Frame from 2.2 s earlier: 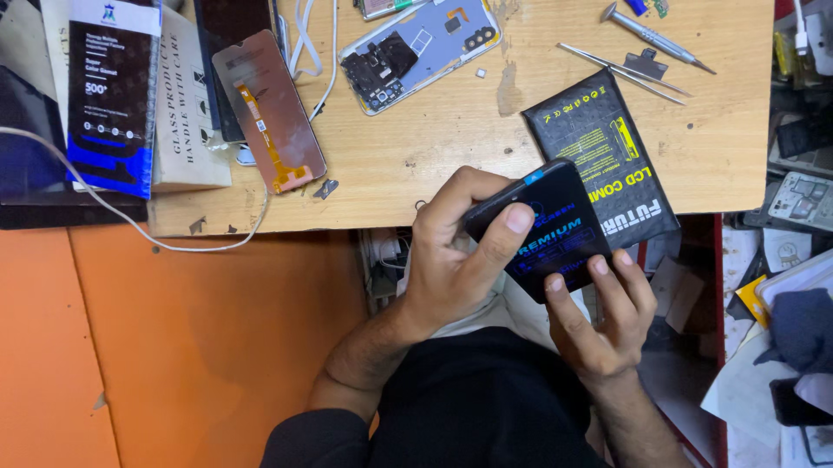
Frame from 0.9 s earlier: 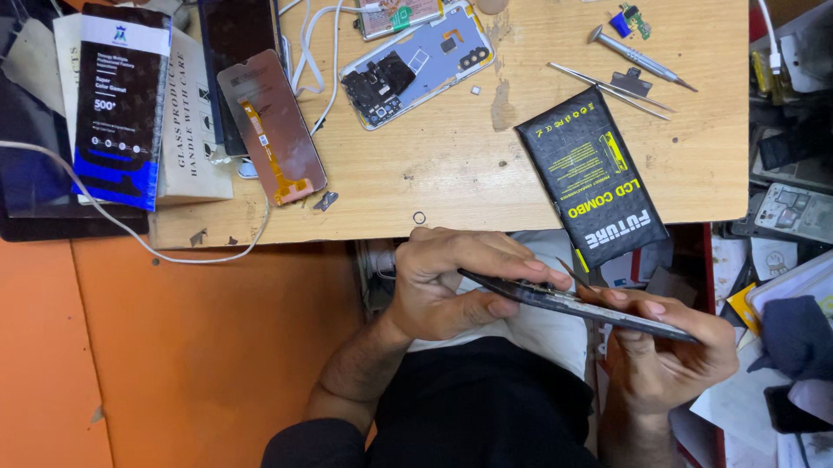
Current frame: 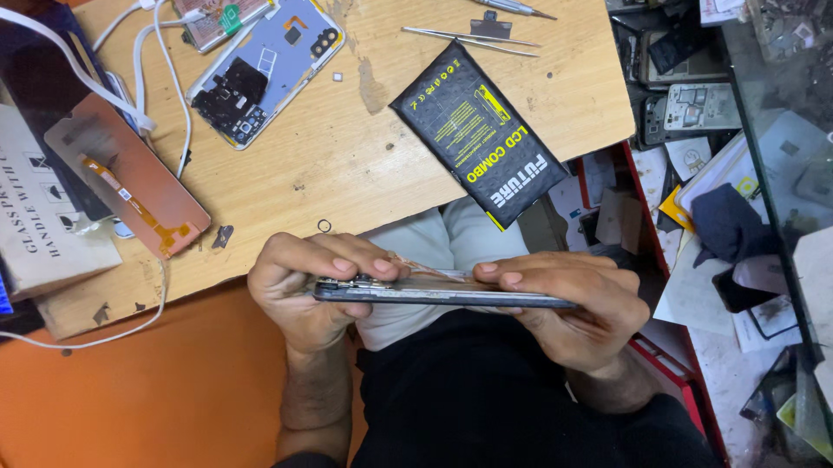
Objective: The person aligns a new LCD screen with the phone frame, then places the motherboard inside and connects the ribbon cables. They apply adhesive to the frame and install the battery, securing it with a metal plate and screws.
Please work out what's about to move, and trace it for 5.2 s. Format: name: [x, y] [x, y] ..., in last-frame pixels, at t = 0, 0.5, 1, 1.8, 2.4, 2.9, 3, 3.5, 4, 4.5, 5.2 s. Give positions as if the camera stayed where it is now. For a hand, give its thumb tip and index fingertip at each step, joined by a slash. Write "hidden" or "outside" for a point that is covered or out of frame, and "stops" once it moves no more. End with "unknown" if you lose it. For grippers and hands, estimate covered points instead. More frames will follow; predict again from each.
phone frame with new LCD screen: [445, 292] [472, 254] [474, 210] [514, 150] [428, 160] [388, 162] [377, 162] [379, 138] [378, 152] [383, 147] [389, 146]
black LCD combo pouch: [478, 134] [478, 134] [478, 134] [478, 134] [478, 134] [389, 167] [388, 164] [412, 139] [428, 134] stops
phone motherboard: hidden hidden hidden [467, 109] [368, 160] [343, 163] [337, 163] [343, 146] [350, 148] stops
left hand: [363, 303]/[341, 268] [396, 272]/[366, 234] [397, 217]/[382, 122] [444, 123]/[466, 114] [350, 205]/[363, 178] [346, 214]/[305, 137] [346, 211]/[295, 130] [372, 203]/[293, 139] [347, 188]/[317, 157] [352, 188]/[321, 157] [356, 193]/[320, 155]
right hand: [499, 296]/[505, 270] [530, 255]/[541, 235] [552, 213]/[543, 196] [547, 177]/[537, 178] [480, 208]/[461, 172] [424, 213]/[393, 134] [411, 217]/[388, 123] [425, 190]/[384, 92] [344, 129]/[339, 107] [348, 135]/[332, 99] [345, 123]/[331, 95]

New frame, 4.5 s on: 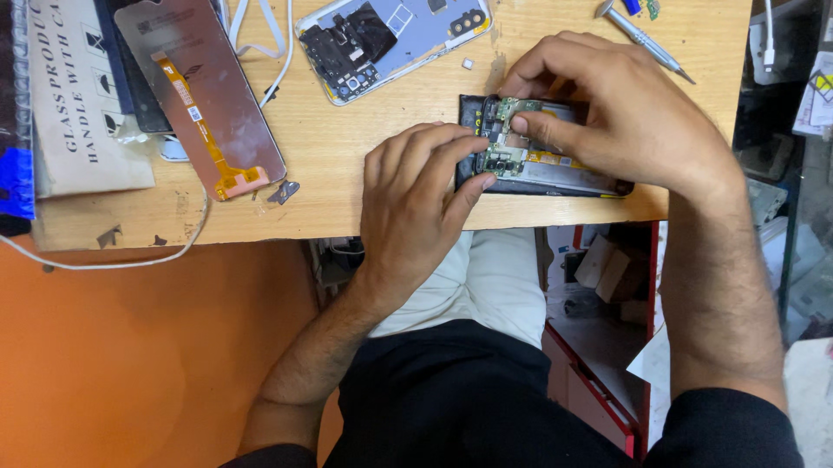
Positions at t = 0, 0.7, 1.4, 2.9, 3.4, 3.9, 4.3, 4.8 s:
phone frame with new LCD screen: [553, 153] [556, 153] [538, 157] [559, 136] [564, 136] [563, 127] stops
left hand: [493, 181]/[479, 141] [487, 186]/[472, 136] [485, 184]/[475, 136] [501, 181]/[518, 141] stops
right hand: [516, 128]/[515, 85] [516, 113]/[511, 80] [507, 116]/[503, 88] [561, 165]/[567, 142] [572, 179]/[575, 160] [573, 166]/[569, 155] [571, 163]/[569, 152] [566, 163]/[570, 151]

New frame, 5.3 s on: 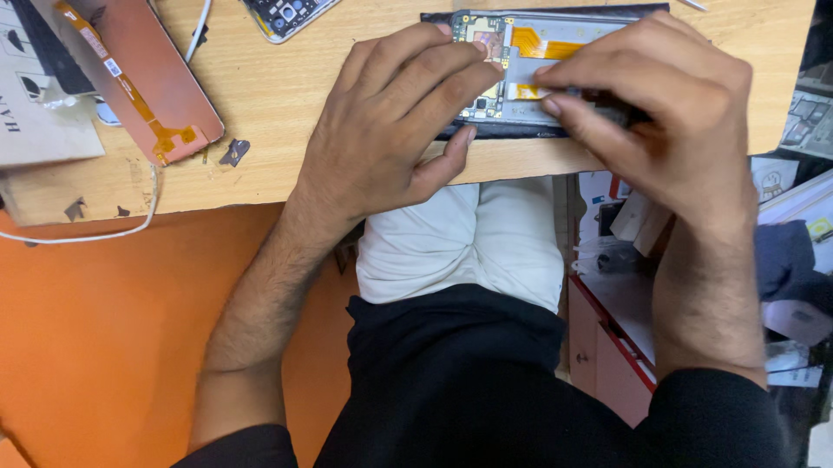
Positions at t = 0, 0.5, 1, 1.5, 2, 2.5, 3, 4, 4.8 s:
phone frame with new LCD screen: [547, 62] [547, 64] [550, 77] [563, 75] [569, 72] [563, 80] [562, 78] [561, 76] [564, 84]
left hand: [457, 131]/[485, 75] [607, 167]/[642, 99] [650, 153]/[640, 115] [637, 151]/[643, 115] [633, 140]/[636, 129] [628, 256]/[662, 237] [629, 151]/[605, 118] [619, 113]/[608, 108] [609, 314]/[606, 306]
right hand: [560, 101]/[564, 82] [682, 123]/[710, 78] [666, 134]/[684, 109] [642, 141]/[679, 105] [636, 145]/[666, 117] [690, 136]/[698, 109] [686, 131]/[673, 116] [650, 124]/[688, 82] [630, 150]/[642, 111]

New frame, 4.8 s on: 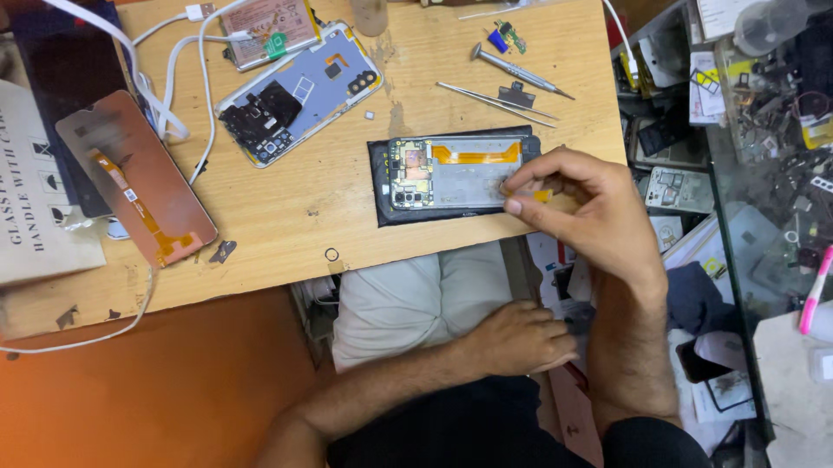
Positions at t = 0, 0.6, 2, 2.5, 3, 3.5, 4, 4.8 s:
phone frame with new LCD screen: [462, 172] [458, 171] [433, 132] [427, 116] [386, 119] [374, 128] [379, 138] [381, 122]
phone motherboard: [411, 174] hidden hidden hidden hidden [318, 153] [323, 156] [324, 143]
left hand: [564, 351]/[561, 345] [415, 194]/[414, 171] unknown
right hand: [511, 209]/[512, 182] [469, 198]/[469, 182] [444, 181]/[440, 167] [439, 175]/[435, 162] [440, 189]/[436, 174] [436, 197]/[429, 184] [440, 199]/[435, 187] [446, 196]/[440, 181]

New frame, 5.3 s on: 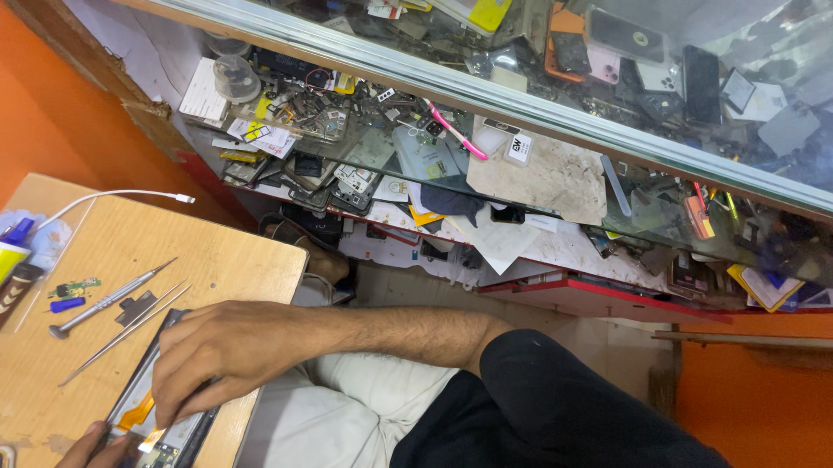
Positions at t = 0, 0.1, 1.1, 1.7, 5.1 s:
phone frame with new LCD screen: [154, 403] [154, 404] [163, 412] [190, 392] hidden
phone motherboard: [156, 456] [157, 457] [158, 466] [174, 441] hidden
left hand: [170, 442]/[105, 423] [171, 443]/[106, 424] outside/[131, 437] [206, 464]/[146, 427] unknown
right hand: [188, 425]/[165, 429] [188, 426]/[166, 430] [189, 426]/[168, 427] [225, 396]/[204, 394] unknown

